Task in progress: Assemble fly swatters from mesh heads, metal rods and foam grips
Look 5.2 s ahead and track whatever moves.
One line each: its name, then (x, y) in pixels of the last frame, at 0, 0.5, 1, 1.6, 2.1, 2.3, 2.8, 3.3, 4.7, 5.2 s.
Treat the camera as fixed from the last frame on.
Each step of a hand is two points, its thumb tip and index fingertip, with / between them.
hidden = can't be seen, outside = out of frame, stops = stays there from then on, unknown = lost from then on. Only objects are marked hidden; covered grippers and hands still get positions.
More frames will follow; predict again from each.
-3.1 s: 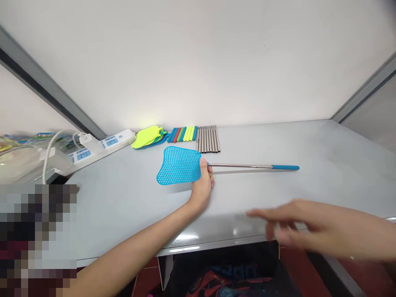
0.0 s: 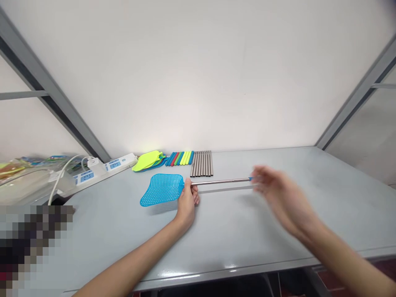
blue fly swatter: (202, 183) (197, 184) (190, 193) (196, 173) (188, 178) (191, 181) (197, 183) (205, 175) (205, 189) (206, 193)
left hand: (189, 179)/(196, 191) (188, 180)/(194, 192) (200, 181)/(202, 190) (201, 164)/(200, 169) (203, 169)/(201, 177) (206, 172)/(204, 181) (210, 173)/(208, 180) (200, 166)/(204, 173) (196, 177)/(203, 187) (200, 180)/(207, 191)
right hand: (264, 174)/(253, 172) (242, 169)/(241, 165) (237, 176)/(243, 180) (241, 176)/(245, 183) (238, 178)/(242, 185) (241, 177)/(243, 187) (242, 176)/(244, 186) (247, 173)/(251, 179) (245, 180)/(249, 190) (242, 182)/(246, 191)

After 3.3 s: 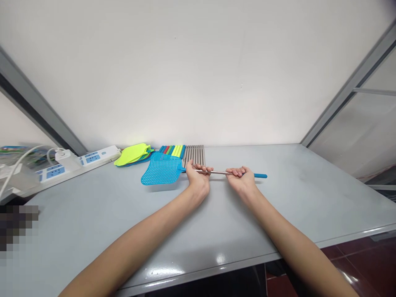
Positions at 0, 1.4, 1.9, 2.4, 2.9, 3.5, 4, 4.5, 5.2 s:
blue fly swatter: (198, 171) (198, 185) (198, 189) (200, 189) (200, 184) (201, 182) (210, 176) (217, 176) (214, 182)
left hand: (192, 161)/(197, 168) (188, 172)/(196, 183) (192, 175)/(200, 187) (195, 175)/(202, 187) (200, 173)/(203, 181) (197, 169)/(206, 177) (197, 168)/(211, 170) (211, 170)/(220, 184) (221, 174)/(224, 188)
right hand: (240, 168)/(244, 174) (238, 176)/(242, 185) (236, 177)/(239, 186) (234, 178)/(238, 186) (232, 177)/(238, 181) (234, 174)/(239, 179) (242, 167)/(246, 170) (247, 165)/(253, 170) (245, 164)/(250, 172)

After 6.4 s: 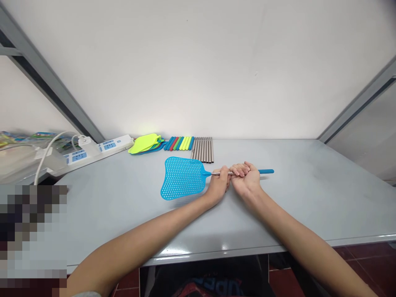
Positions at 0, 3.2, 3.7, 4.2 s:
blue fly swatter: (214, 174) (217, 174) (212, 174) (199, 171)
left hand: (227, 166)/(227, 181) (226, 167)/(228, 182) (220, 166)/(223, 181) (205, 162)/(209, 179)

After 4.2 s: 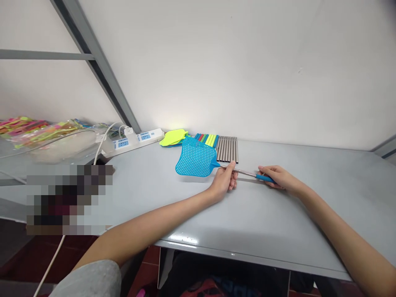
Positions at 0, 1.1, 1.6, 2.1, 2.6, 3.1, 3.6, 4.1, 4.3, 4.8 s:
blue fly swatter: (224, 168) (230, 180) (230, 178) (229, 182) (228, 183) (227, 177) (228, 167) (230, 173) (231, 175) (235, 178)
left hand: (232, 160)/(234, 178) (232, 179)/(228, 185) (231, 179)/(223, 186) (231, 181)/(221, 190) (236, 184)/(226, 192) (236, 180)/(227, 183) (210, 147)/(207, 143) (215, 159)/(207, 157) (217, 163)/(207, 161) (219, 165)/(208, 163)
right hand: (259, 167)/(262, 181) (264, 180)/(270, 190) (270, 182)/(284, 189) (263, 186)/(279, 192) (259, 186)/(264, 194) (263, 181)/(258, 190) (266, 175)/(260, 183) (266, 178)/(264, 187) (265, 179)/(265, 188) (266, 180)/(270, 190)

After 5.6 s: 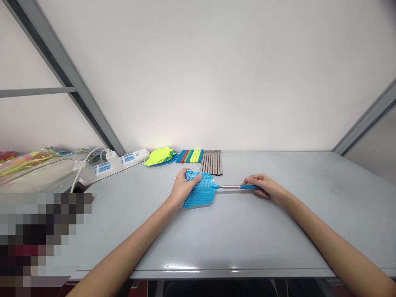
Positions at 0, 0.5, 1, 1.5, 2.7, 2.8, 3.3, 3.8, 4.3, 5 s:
blue fly swatter: (221, 186) (217, 176) (222, 171) (228, 172) (264, 164) (264, 163) (262, 159) (257, 154) stops
metal rod: (222, 163) (222, 163) (222, 163) (222, 163) (222, 163) (222, 163) (222, 163) (222, 163) (222, 163) (230, 165)
left hand: (202, 174)/(194, 173) (193, 166)/(191, 165) (199, 168)/(202, 168) (204, 171)/(208, 171) (165, 165)/(164, 163) (165, 164)/(165, 164) (168, 165)/(168, 165) (170, 167)/(168, 164) (174, 166)/(166, 160) (175, 160)/(174, 153)
right hand: (248, 179)/(244, 188) (256, 170)/(248, 172) (259, 166)/(253, 170) (257, 168)/(249, 167) (266, 164)/(265, 163) (266, 163)/(263, 163) (263, 157)/(262, 160) (258, 154)/(258, 156) (236, 156)/(234, 158) (233, 167)/(235, 174)

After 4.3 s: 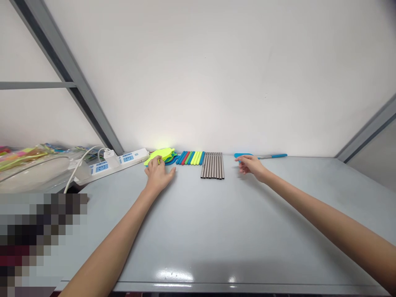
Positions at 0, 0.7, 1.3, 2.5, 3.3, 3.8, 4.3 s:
neon yellow mesh swatter head: (160, 154) (163, 153) (188, 167) (203, 171) (202, 176) (202, 178) (206, 196)
metal rod: (223, 165) (233, 169) (240, 171) (252, 184) (267, 185) (260, 154) (253, 175)
left hand: (174, 168)/(167, 161) (177, 162)/(176, 156) (190, 173)/(200, 168) (199, 180)/(216, 174) (201, 182)/(213, 171) (204, 182)/(207, 179) (223, 216)/(215, 207)
right hand: (239, 160)/(237, 162) (236, 171)/(238, 178) (249, 172)/(258, 177) (271, 192)/(266, 189) (287, 184)/(286, 189) (276, 164)/(273, 168) (267, 167)/(265, 174)

